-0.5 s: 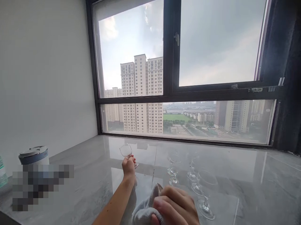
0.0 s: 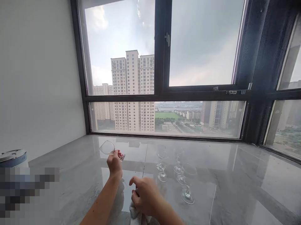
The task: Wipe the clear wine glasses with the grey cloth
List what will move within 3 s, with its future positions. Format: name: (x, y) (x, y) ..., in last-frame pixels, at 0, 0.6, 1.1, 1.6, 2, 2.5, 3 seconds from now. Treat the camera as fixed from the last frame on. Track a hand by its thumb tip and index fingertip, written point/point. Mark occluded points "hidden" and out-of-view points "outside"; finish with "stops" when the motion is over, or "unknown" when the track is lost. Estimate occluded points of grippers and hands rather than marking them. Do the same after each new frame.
grey cloth: (137, 214) (127, 205) (141, 201) (141, 201) (141, 201) (141, 201) (125, 198)
clear wine glass: (112, 151) (123, 148) (141, 158) (158, 167) (160, 168) (162, 168) (163, 180)
left hand: (119, 150)/(120, 151) (132, 148)/(132, 150) (147, 163)/(142, 166) (153, 184)/(152, 184) (153, 174)/(148, 180) (153, 176)/(150, 181) (130, 154)/(131, 156)
right hand: (137, 192)/(130, 186) (133, 198)/(128, 188) (144, 167)/(157, 152) (156, 163)/(157, 150) (158, 163)/(158, 152) (159, 161)/(159, 153) (122, 213)/(126, 194)

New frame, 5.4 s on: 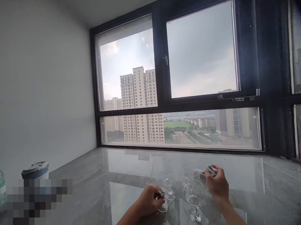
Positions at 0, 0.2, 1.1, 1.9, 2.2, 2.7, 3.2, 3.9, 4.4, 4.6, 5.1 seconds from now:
clear wine glass: (162, 193) (145, 174) (131, 168) stops
clear wine glass: (170, 185) (170, 185) (170, 185) (158, 184) (142, 176) (126, 181) (126, 177) stops
clear wine glass: (167, 171) (167, 171) (167, 171) (167, 171) (167, 171) (167, 171) (167, 170) (122, 191) (119, 192) (120, 189) (120, 189)
clear wine glass: (198, 205) (198, 205) (198, 205) (198, 205) (198, 205) (198, 205) (198, 205) (198, 205) (198, 205) (198, 205) (167, 184)
left hand: (164, 202)/(163, 204) (148, 182)/(147, 185) (133, 176)/(132, 181) (162, 199)/(165, 194) (146, 191)/(146, 190) (129, 195)/(128, 185) (167, 199)/(168, 180) outside/(127, 206) outside/(129, 212) outside/(175, 224) (174, 215)/(173, 198)
right hand: (205, 168)/(210, 166) (207, 171)/(213, 169) (209, 172)/(212, 170) (210, 173)/(212, 170) (210, 172)/(212, 171) (211, 173)/(215, 170) (211, 172)/(214, 169) (211, 173)/(214, 169) (214, 174)/(216, 171) stops

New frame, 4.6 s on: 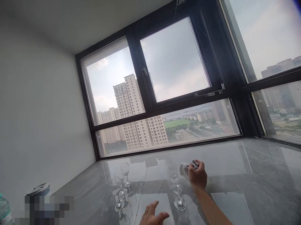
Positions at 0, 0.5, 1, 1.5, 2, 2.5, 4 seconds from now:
grey cloth: (189, 168) (188, 167) (187, 168) (188, 167) (188, 167) (188, 167) (178, 179)
clear wine glass: (178, 194) (153, 180) (135, 174) stops
clear wine glass: (175, 181) (175, 181) (175, 181) (174, 177) (136, 181) (130, 185) (131, 186)
left hand: outside/(164, 213) (161, 205)/(162, 192) (144, 194)/(143, 185) (183, 200)/(182, 187) (142, 207)/(142, 193) (136, 209)/(133, 197) unknown
right hand: (191, 163)/(194, 160) (192, 163)/(194, 159) (191, 163)/(193, 160) (191, 163)/(193, 160) (191, 163)/(193, 160) (190, 163)/(193, 160) (181, 178)/(183, 169)

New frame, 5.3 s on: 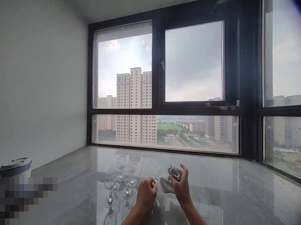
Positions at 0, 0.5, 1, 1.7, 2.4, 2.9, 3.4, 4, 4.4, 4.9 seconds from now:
grey cloth: (170, 178) (179, 177) (181, 183) (180, 176) (182, 177) (178, 175) (178, 172) (178, 176) (177, 179) (179, 181)
clear wine glass: (159, 175) (166, 177) (167, 184) (164, 180) (166, 181) (164, 182) (165, 181) (166, 185) (163, 182) (164, 185)
left hand: (154, 185)/(156, 188) (158, 186)/(160, 190) (159, 192)/(159, 197) (158, 189)/(157, 196) (159, 191)/(158, 197) (157, 191)/(158, 196) (159, 191)/(159, 197) (159, 192)/(159, 198) (156, 190)/(158, 194) (157, 192)/(158, 198)
right hand: (171, 174)/(179, 165) (177, 170)/(185, 167) (178, 170)/(185, 171) (175, 172)/(182, 169) (174, 174)/(178, 168) (174, 172)/(174, 166) (175, 177)/(182, 160) (174, 174)/(179, 161) (176, 177)/(174, 164) (174, 178)/(173, 164)

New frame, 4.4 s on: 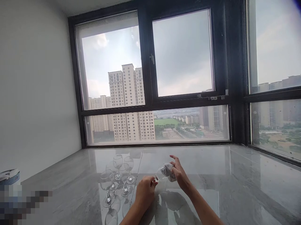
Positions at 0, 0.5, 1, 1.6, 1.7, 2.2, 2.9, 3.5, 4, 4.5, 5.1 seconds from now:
grey cloth: (169, 171) (171, 173) (171, 169) (174, 166) (178, 166) (170, 185) (170, 185) (170, 185) (163, 181) (163, 177) (164, 169)
clear wine glass: (125, 180) (125, 180) (125, 180) (125, 180) (125, 180) (125, 180) (125, 180) (125, 180) (126, 175) (126, 174) (133, 172)
clear wine glass: (160, 175) (162, 178) (161, 175) (160, 171) (154, 167) (156, 169) (186, 171) (185, 167) stops
left hand: (155, 183)/(157, 186) (156, 185)/(157, 191) (156, 182)/(158, 187) (154, 180)/(156, 180) (152, 175)/(154, 179) (156, 174)/(158, 173) (163, 198)/(163, 176) (141, 174)/(143, 173) (132, 168)/(123, 163) (132, 169)/(122, 163) (139, 169)/(130, 162)
right hand: (172, 169)/(170, 157) (171, 170)/(169, 156) (170, 163)/(175, 154) (174, 160)/(178, 156) (174, 160)/(180, 157) (157, 172)/(162, 158) (181, 156)/(194, 155) (180, 160)/(193, 155) (167, 191)/(166, 174) unknown

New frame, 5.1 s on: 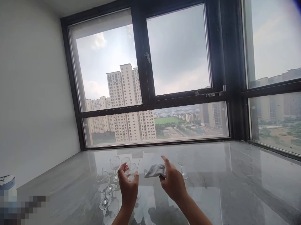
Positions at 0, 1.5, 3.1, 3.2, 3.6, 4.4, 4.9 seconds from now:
grey cloth: (156, 172) (148, 190) (157, 180) (157, 179) (156, 175) (153, 189) (154, 195)
clear wine glass: (131, 174) (141, 170) (151, 172) (152, 174) (154, 178) (145, 168) (151, 170)
left hand: (135, 170)/(127, 163) (147, 171)/(141, 168) (149, 177)/(152, 181) (150, 178)/(152, 183) (152, 184)/(152, 187) (145, 172)/(146, 174) (148, 174)/(151, 175)
right hand: (166, 175)/(163, 156) (155, 192)/(155, 179) (160, 169)/(164, 164) (160, 167)/(165, 163) (157, 174)/(158, 164) (153, 176)/(154, 167) (153, 173)/(161, 157)

